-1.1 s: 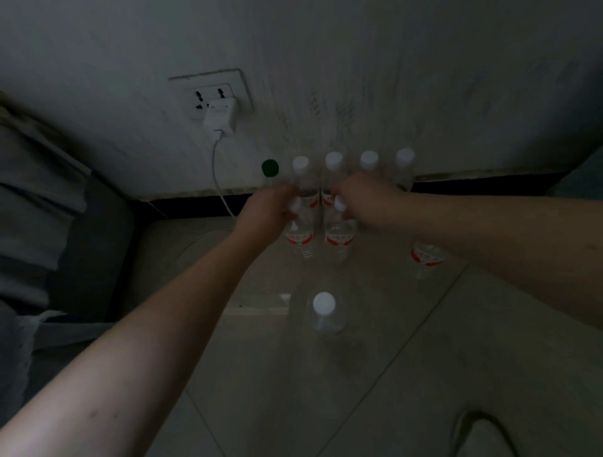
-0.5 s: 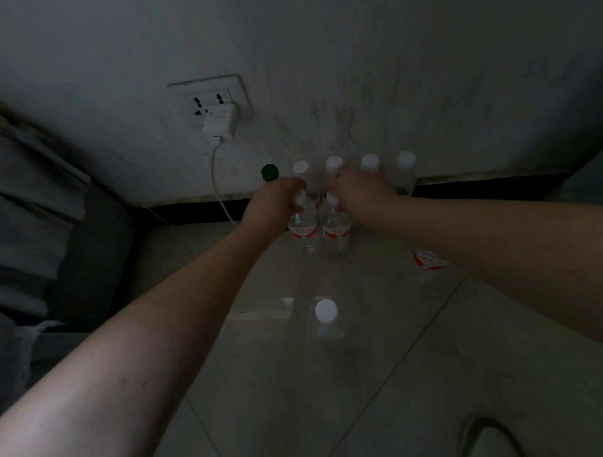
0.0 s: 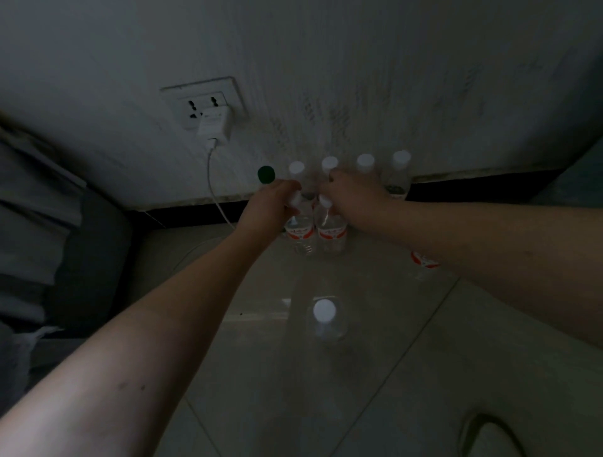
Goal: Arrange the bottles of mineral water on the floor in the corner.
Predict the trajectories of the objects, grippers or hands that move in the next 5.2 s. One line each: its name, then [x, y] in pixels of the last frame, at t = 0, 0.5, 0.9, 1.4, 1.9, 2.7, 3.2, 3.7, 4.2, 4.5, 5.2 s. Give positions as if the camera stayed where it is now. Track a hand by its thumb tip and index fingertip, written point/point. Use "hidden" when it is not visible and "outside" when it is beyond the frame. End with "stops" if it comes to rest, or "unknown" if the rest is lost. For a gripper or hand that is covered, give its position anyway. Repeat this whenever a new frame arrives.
clear water bottle with white cap and red label: [300, 228] [302, 230] [307, 229] [334, 226] stops
clear water bottle with white cap and red label: [426, 258] [426, 258] [426, 258] [426, 258] [426, 258] [420, 248] [390, 235] [389, 225] [392, 224] [399, 200] [386, 212]
clear water bottle with white cap and red label: [328, 321] [328, 321] [328, 321] [328, 321] [328, 321] [348, 307] [374, 278] [374, 256] [377, 255] [377, 255] [389, 268]
left hand: [297, 209]/[298, 185] [297, 211]/[295, 184] [303, 211]/[299, 192] [307, 211]/[302, 176] [368, 238]/[359, 225] [357, 303]/[352, 285] [379, 269]/[378, 250] [380, 248]/[374, 230] [380, 192]/[371, 197] [408, 184]/[410, 180] [377, 210]/[389, 191]
right hand: [324, 193]/[323, 192] [332, 195]/[325, 193] [333, 186]/[335, 199] [345, 185]/[340, 183] [411, 225]/[426, 218] [418, 232]/[421, 209] [391, 217]/[389, 201] [385, 214]/[382, 195] [402, 206]/[401, 194] [389, 244]/[383, 224] [380, 258]/[371, 238]

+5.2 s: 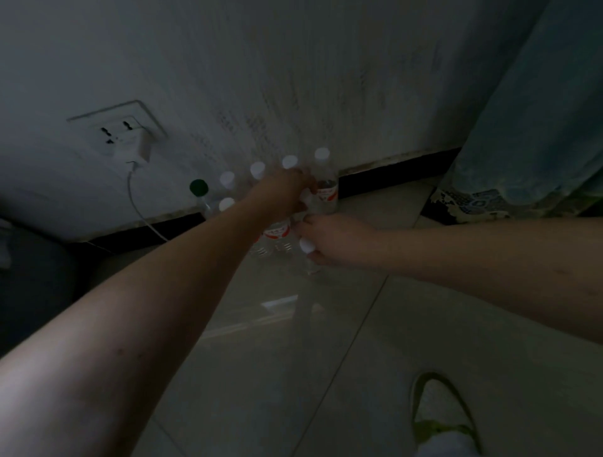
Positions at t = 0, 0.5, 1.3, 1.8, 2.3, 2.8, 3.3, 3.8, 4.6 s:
clear water bottle with white cap and red label: [253, 236] [253, 236] [253, 236] [253, 236] [253, 236] [237, 232] stops
clear water bottle with white cap and red label: [312, 207] [306, 222] [301, 215] [303, 215] [300, 214] [296, 218] stops
clear water bottle with white cap and red label: [316, 258] [339, 235] [329, 208] [330, 208] [327, 204] [304, 199] stops
left hand: [304, 206]/[314, 187] [303, 196]/[313, 186] [298, 187]/[308, 178] [296, 190]/[300, 180] [294, 204]/[298, 173] [248, 209]/[237, 187] [234, 220]/[232, 199] [233, 220]/[232, 197] [243, 217]/[235, 185]
right hand: [310, 250]/[301, 233] [330, 216]/[339, 207] [324, 191]/[328, 183] [329, 184]/[328, 187] [326, 184]/[324, 173] [310, 192]/[301, 174] [268, 210]/[255, 192] [262, 199]/[257, 192] [262, 185]/[256, 171]

